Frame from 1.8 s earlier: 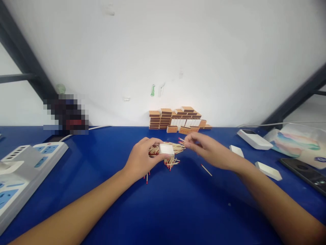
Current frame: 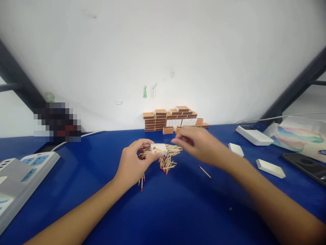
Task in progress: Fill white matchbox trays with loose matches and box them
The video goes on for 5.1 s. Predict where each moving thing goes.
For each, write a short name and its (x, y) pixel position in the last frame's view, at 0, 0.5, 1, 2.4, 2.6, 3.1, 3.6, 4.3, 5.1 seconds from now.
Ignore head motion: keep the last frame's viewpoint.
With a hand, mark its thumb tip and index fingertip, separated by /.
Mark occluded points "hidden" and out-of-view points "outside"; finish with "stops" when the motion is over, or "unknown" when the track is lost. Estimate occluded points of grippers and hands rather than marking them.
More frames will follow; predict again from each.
single red-tipped match: (205, 172) (204, 172) (164, 150) hidden hidden hidden hidden hidden hidden
small bunch of red-tipped matches: hidden hidden hidden (167, 168) (166, 167) (166, 163) (172, 150) (170, 152) (167, 145)
left hand: (160, 153)/(155, 146) (161, 153)/(155, 146) (164, 159)/(159, 148) (158, 152)/(153, 144) (159, 152)/(154, 145) (160, 153)/(155, 147) (160, 153)/(155, 147) (158, 152)/(153, 146) (160, 158)/(155, 148)
right hand: (174, 142)/(180, 146) (205, 174)/(212, 177) (167, 147)/(169, 151) (171, 166)/(170, 168) (170, 165)/(169, 168) (171, 161)/(173, 165) (176, 149)/(178, 153) (174, 151)/(176, 154) (173, 144)/(173, 148)

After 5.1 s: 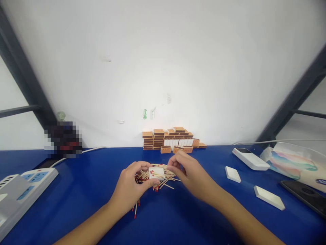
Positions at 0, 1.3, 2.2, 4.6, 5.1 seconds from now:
white matchbox tray: (157, 173) (162, 178) (163, 176) (164, 179) (152, 163)
left hand: (157, 179)/(153, 167) (162, 185)/(157, 172) (166, 187)/(158, 172) (167, 191)/(159, 173) (155, 170)/(147, 161)
right hand: (170, 166)/(170, 170) (162, 172)/(163, 176) (162, 172)/(164, 174) unknown

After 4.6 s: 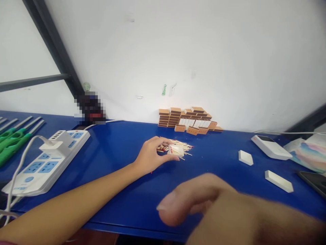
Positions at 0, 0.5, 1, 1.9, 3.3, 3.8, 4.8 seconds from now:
white matchbox tray: (176, 150) (166, 136) (168, 140) (170, 143) (175, 149) (171, 143) (173, 145)
small bunch of red-tipped matches: hidden hidden (177, 156) (181, 157) (181, 140) hidden hidden
left hand: (178, 159)/(172, 144) (169, 142)/(162, 134) (169, 145)/(163, 136) (172, 147)/(166, 139) (176, 156)/(170, 143) (173, 148)/(167, 140) (175, 152)/(168, 141)

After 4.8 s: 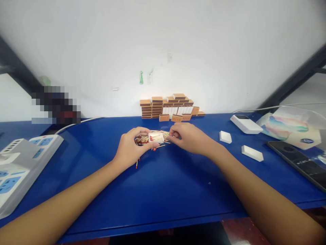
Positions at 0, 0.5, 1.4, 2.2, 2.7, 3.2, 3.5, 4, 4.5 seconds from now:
small bunch of red-tipped matches: hidden hidden hidden (162, 146) (166, 138) (160, 133) (157, 139) hidden hidden
left hand: (158, 144)/(151, 134) (159, 145)/(151, 135) (159, 146)/(152, 136) (157, 143)/(151, 134) (157, 142)/(150, 133) (158, 144)/(151, 134) (161, 147)/(153, 135) (157, 141)/(150, 132) (155, 138)/(149, 131)
right hand: (169, 137)/(172, 139) (166, 144)/(172, 145) (167, 145)/(168, 146) (166, 145)/(169, 147) (170, 139)/(172, 142) (164, 132)/(166, 134) (162, 137)/(161, 138) (172, 135)/(175, 137) (164, 153)/(164, 154)

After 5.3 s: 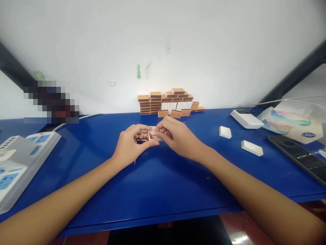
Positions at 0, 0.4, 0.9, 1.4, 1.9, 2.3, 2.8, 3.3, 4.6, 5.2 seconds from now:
white matchbox tray: (155, 135) (154, 132) (156, 136) (150, 129) (153, 133) (156, 137) (155, 135) (156, 138) (155, 135) (154, 133)
small bunch of red-tipped matches: hidden hidden hidden (168, 133) (168, 136) (157, 134) (158, 134) hidden hidden hidden
left hand: (159, 142)/(151, 131) (156, 138)/(149, 129) (159, 143)/(151, 132) (153, 133)/(145, 128) (156, 137)/(148, 130) (160, 143)/(152, 132) (158, 141)/(150, 132) (160, 145)/(152, 133) (159, 141)/(151, 131) (158, 140)/(150, 131)
right hand: (158, 132)/(158, 133) (177, 132)/(177, 133) (162, 134)/(164, 136) (171, 134)/(170, 132) (173, 136)/(176, 138) (159, 134)/(161, 135) (161, 132)/(164, 134) (159, 138)/(163, 141) (164, 142)/(159, 136) (161, 141)/(159, 136)

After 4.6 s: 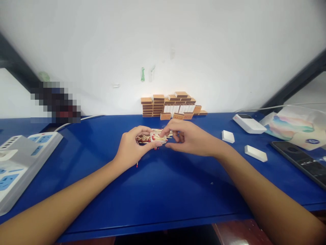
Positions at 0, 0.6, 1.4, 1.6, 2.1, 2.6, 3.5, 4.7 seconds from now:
white matchbox tray: (158, 137) (157, 136) (159, 138) (160, 140) (160, 140) (159, 139) (158, 138) (162, 149)
left hand: (162, 143)/(153, 133) (161, 142)/(153, 133) (162, 146)/(154, 134) (163, 147)/(156, 136) (163, 146)/(155, 135) (163, 146)/(155, 136) (162, 146)/(154, 134) (166, 156)/(162, 143)
right hand: (167, 145)/(162, 138) (163, 143)/(162, 139) (168, 130)/(168, 132) (165, 134)/(161, 135) (166, 134)/(165, 137) (165, 147)/(162, 139) (166, 144)/(165, 143) (165, 147)/(169, 150)

